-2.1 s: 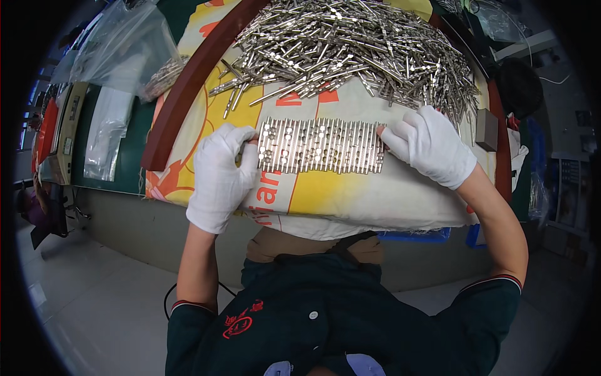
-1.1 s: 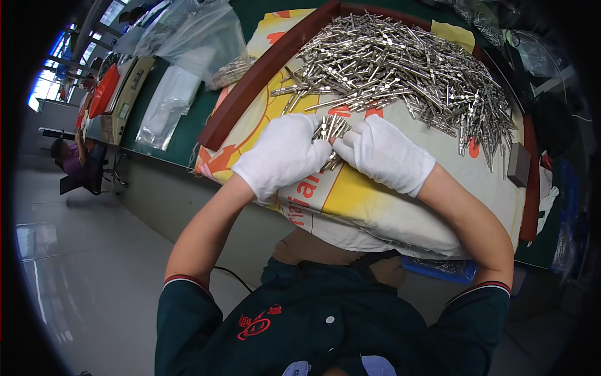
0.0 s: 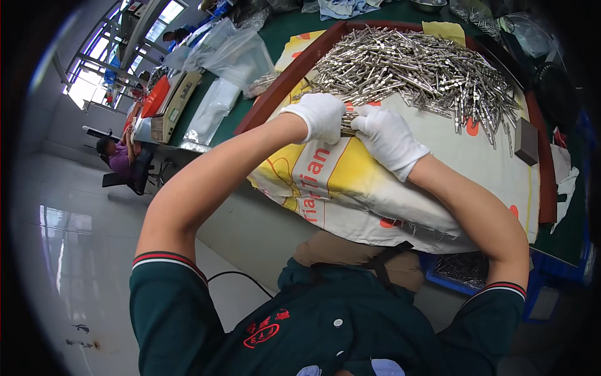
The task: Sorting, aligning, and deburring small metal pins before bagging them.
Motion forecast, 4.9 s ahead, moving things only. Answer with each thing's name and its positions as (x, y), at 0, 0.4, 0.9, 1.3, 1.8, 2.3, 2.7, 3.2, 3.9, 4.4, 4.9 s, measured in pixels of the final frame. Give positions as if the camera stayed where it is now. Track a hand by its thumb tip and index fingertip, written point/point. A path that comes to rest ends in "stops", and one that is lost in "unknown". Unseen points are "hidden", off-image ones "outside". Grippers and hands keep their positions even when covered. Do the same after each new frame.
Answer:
bundle of metal pins: (346, 123) (344, 125) (311, 109) (312, 116) (355, 116) (369, 125) (375, 133) (374, 132) (363, 135) (364, 140) (375, 100)
left hand: (325, 135)/(324, 126) (323, 124)/(328, 119) (318, 129)/(313, 121) (320, 129)/(317, 129) (376, 126)/(369, 111) (383, 134)/(384, 115) (387, 145)/(388, 129) (385, 147)/(388, 129) (374, 153)/(358, 95) (375, 153)/(376, 108) (392, 117)/(399, 117)
right hand: (358, 132)/(354, 128) (362, 115)/(359, 112) (367, 104)/(362, 100) (368, 107)/(361, 104) (380, 92)/(373, 86) (370, 108)/(362, 103) (382, 93)/(366, 97) (370, 130)/(366, 104) (345, 141)/(363, 135) (358, 143)/(368, 136) (372, 96)/(390, 81)

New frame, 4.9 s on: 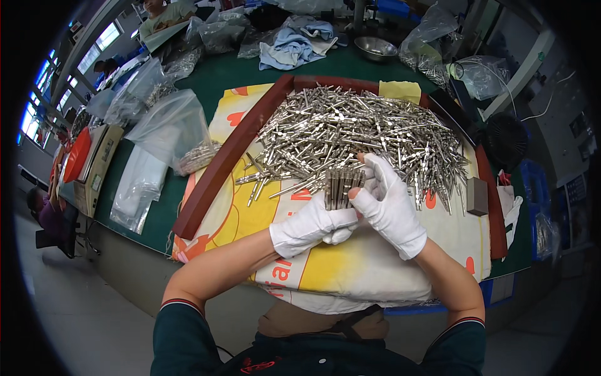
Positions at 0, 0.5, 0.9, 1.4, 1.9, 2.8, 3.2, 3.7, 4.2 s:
bundle of metal pins: (343, 189) (348, 189) (348, 191) (352, 193) (353, 192) (351, 192) (353, 195) (352, 199) hidden
left hand: (365, 213)/(367, 204) (353, 208)/(362, 204) (353, 207)/(365, 200) (353, 213)/(365, 201) (354, 209)/(365, 200) (356, 217)/(365, 215) (354, 220)/(362, 216) (357, 235)/(361, 229) (343, 262)/(362, 239)
right hand: (343, 190)/(354, 161) (344, 192)/(343, 199) (346, 190)/(339, 185) (346, 192)/(342, 188) (348, 191)/(343, 183) (337, 200)/(336, 190) (339, 197)/(337, 190) (334, 206)/(335, 195) (324, 239)/(340, 235)

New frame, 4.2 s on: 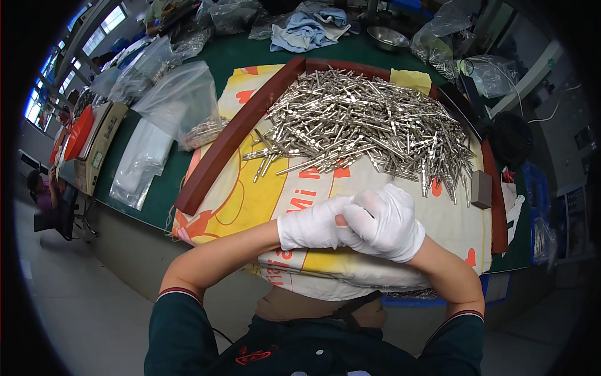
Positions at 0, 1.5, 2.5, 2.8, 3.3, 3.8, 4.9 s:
bundle of metal pins: hidden (386, 189) (374, 170) (352, 166) (348, 191) (354, 216) (339, 188)
left hand: (348, 246)/(368, 224) (409, 225)/(376, 143) (397, 177)/(393, 172) (381, 170)/(380, 163) (365, 206)/(363, 194) (364, 231)/(373, 176) (357, 210)/(358, 193)
right hand: (331, 220)/(349, 216) (374, 161)/(360, 163) (373, 159)/(356, 160) (370, 162)/(355, 161) (367, 184)/(358, 175) (329, 220)/(351, 199) (334, 213)/(336, 162)

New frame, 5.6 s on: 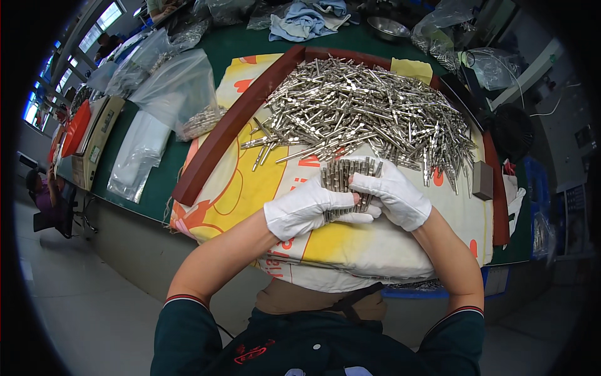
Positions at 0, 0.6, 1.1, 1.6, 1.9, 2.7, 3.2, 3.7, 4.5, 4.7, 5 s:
bundle of metal pins: (349, 186) (350, 185) (350, 186) (349, 186) (349, 186) (348, 185) (349, 186) (346, 189) (317, 162) (321, 162) (316, 161)
left hand: (356, 198)/(370, 174) (355, 196)/(369, 173) (355, 195)/(370, 172) (353, 193)/(367, 172) (351, 194)/(368, 173) (348, 188)/(371, 176) (350, 189)/(371, 179) (356, 190)/(368, 186) (330, 154)/(331, 140) (335, 158)/(335, 146) (330, 155)/(333, 146)
right hand: (348, 179)/(330, 171) (348, 178)/(332, 170) (349, 178)/(331, 169) (351, 179)/(332, 172) (352, 177)/(334, 169) (349, 173)/(338, 172) (349, 175)/(335, 173) (344, 164)/(333, 183) (331, 210)/(344, 209) (328, 202)/(345, 203) (346, 181)/(358, 194)

